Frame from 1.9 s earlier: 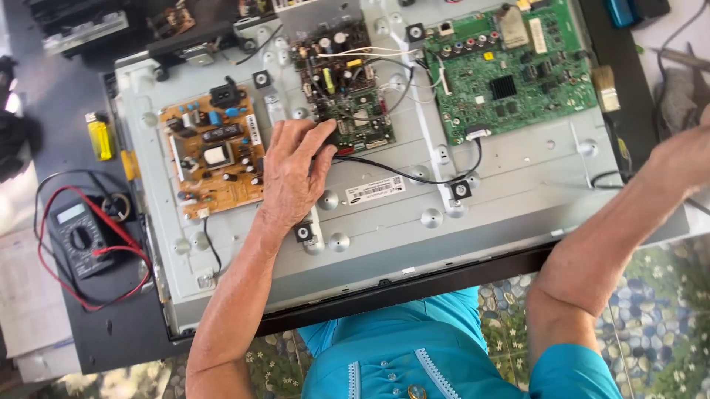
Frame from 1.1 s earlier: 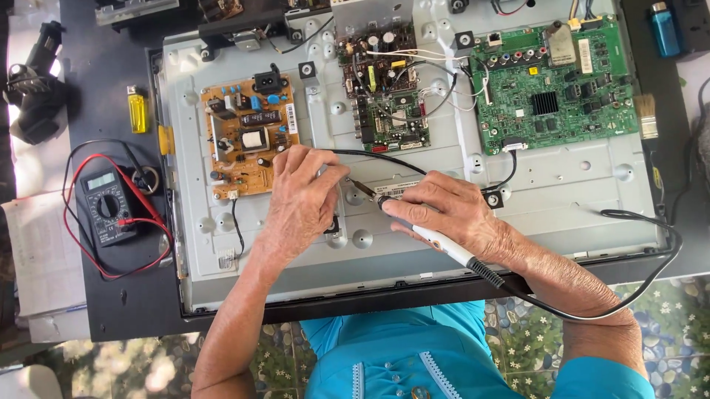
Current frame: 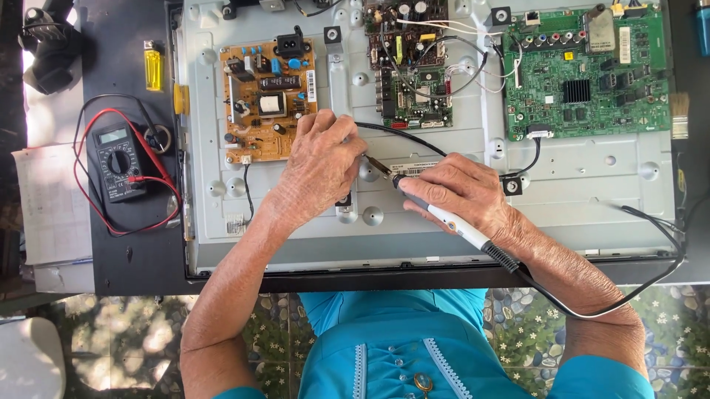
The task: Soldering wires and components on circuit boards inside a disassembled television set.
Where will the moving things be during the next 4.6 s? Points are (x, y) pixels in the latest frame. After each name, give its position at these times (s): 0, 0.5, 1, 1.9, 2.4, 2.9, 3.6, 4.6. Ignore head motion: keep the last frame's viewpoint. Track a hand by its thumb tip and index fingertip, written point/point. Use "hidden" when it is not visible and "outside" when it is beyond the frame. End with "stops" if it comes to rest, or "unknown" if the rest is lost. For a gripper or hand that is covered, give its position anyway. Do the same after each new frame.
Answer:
white and grey soldering iron: (447, 218) (451, 220) (532, 240) (672, 283) (651, 228) (670, 228) (677, 279) (684, 268)
left hand: (350, 157)/(357, 155) (358, 154)/(363, 151) (351, 145)/(353, 149) (456, 185)/(471, 191) (492, 172)/(504, 174) (508, 177)/(517, 174) (494, 191)/(499, 183) (499, 186)/(509, 181)
right hand: (409, 194)/(401, 182) (410, 192)/(402, 181) (472, 200)/(488, 192) (588, 248)/(606, 231) (575, 203)/(578, 191) (590, 205)/(600, 192) (585, 240)/(597, 223) (610, 240)/(617, 217)

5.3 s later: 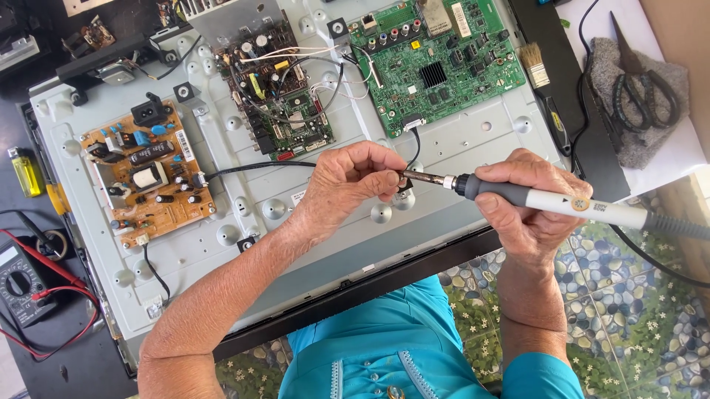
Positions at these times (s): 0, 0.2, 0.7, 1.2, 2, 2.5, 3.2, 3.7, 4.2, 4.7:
white and grey soldering iron: (546, 201) (547, 176) (607, 85) (471, 71) (390, 102) (377, 103) (372, 90) (375, 96) (406, 42) (470, 99)
left hand: (396, 178)/(401, 168) (398, 151)/(402, 141) (403, 79)/(404, 56) (424, 55)/(427, 28) (313, 117)/(319, 102) (285, 166)/(290, 151) (271, 150)/(278, 151) stops
right hand: (479, 193)/(484, 168) (487, 167)/(489, 142) (541, 66)/(535, 72) (428, 58)/(436, 46) (389, 105)/(392, 98) (389, 106)/(391, 105) (390, 106)/(393, 95) (389, 106)/(401, 101) (398, 64)/(418, 71) (440, 110)/(427, 91)

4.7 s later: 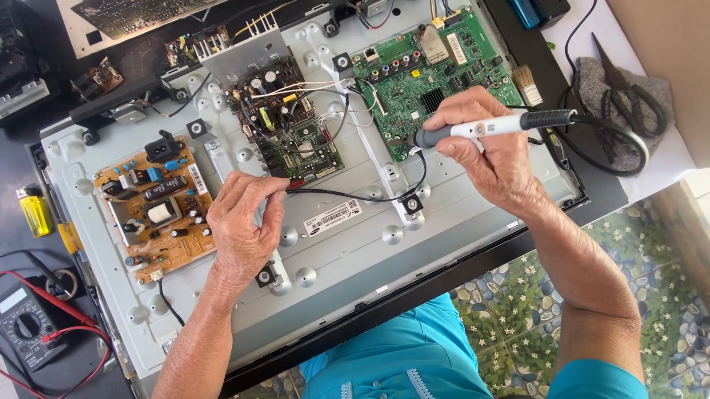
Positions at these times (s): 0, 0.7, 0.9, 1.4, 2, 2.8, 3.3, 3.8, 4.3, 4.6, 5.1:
white and grey soldering iron: (472, 130) (470, 115) (466, 103) (436, 91) (439, 81) (458, 72) (476, 94) (478, 97) (490, 104) (476, 112) (502, 95)
right hand: (444, 141)/(430, 123) (438, 119)/(428, 113) (434, 113)/(424, 98) (385, 115)/(403, 83) (395, 102)/(415, 91) (412, 97)/(437, 64) (431, 125)/(432, 109) (415, 119)/(440, 105) (425, 118)/(441, 106) (418, 128)/(433, 115) (442, 108)/(461, 90)

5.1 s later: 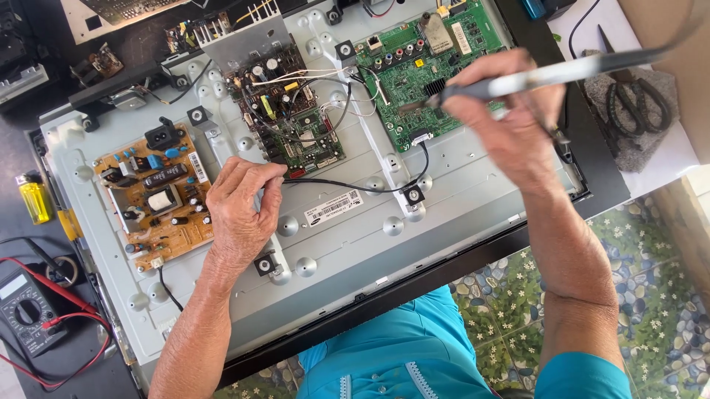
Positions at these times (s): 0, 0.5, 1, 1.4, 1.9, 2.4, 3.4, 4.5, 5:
white and grey soldering iron: (508, 84) (661, 80) (570, 63) (489, 52) (505, 17) (527, 2) (505, 25) (487, 29) (482, 30)
left hand: (273, 169)/(282, 172) (272, 167)/(277, 165) (249, 158)/(258, 154) (252, 159)/(261, 159) (255, 161)/(262, 158) (261, 162)/(265, 156) (270, 164)/(272, 154) (285, 166)/(280, 144) (285, 165)/(281, 144)
right hand: (447, 97)/(467, 79) (631, 99)/(676, 54) (513, 82)/(534, 51) (508, 29)/(459, 43) outside outside (458, 23)/(483, 1) (446, 21)/(458, 5) (444, 22)/(456, 7)

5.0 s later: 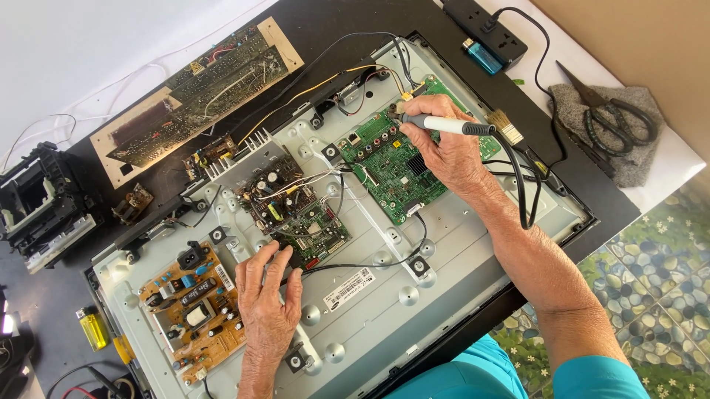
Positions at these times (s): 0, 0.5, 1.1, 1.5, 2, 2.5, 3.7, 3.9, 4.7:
white and grey soldering iron: (437, 123) (440, 123) (440, 124) (442, 124) (441, 125) (480, 123) (458, 120) stops
right hand: (403, 123)/(409, 112) (405, 123)/(409, 112) (406, 124)/(412, 112) (408, 124)/(415, 112) (407, 124)/(415, 114) (441, 118)/(443, 116) (427, 116)/(432, 122) stops

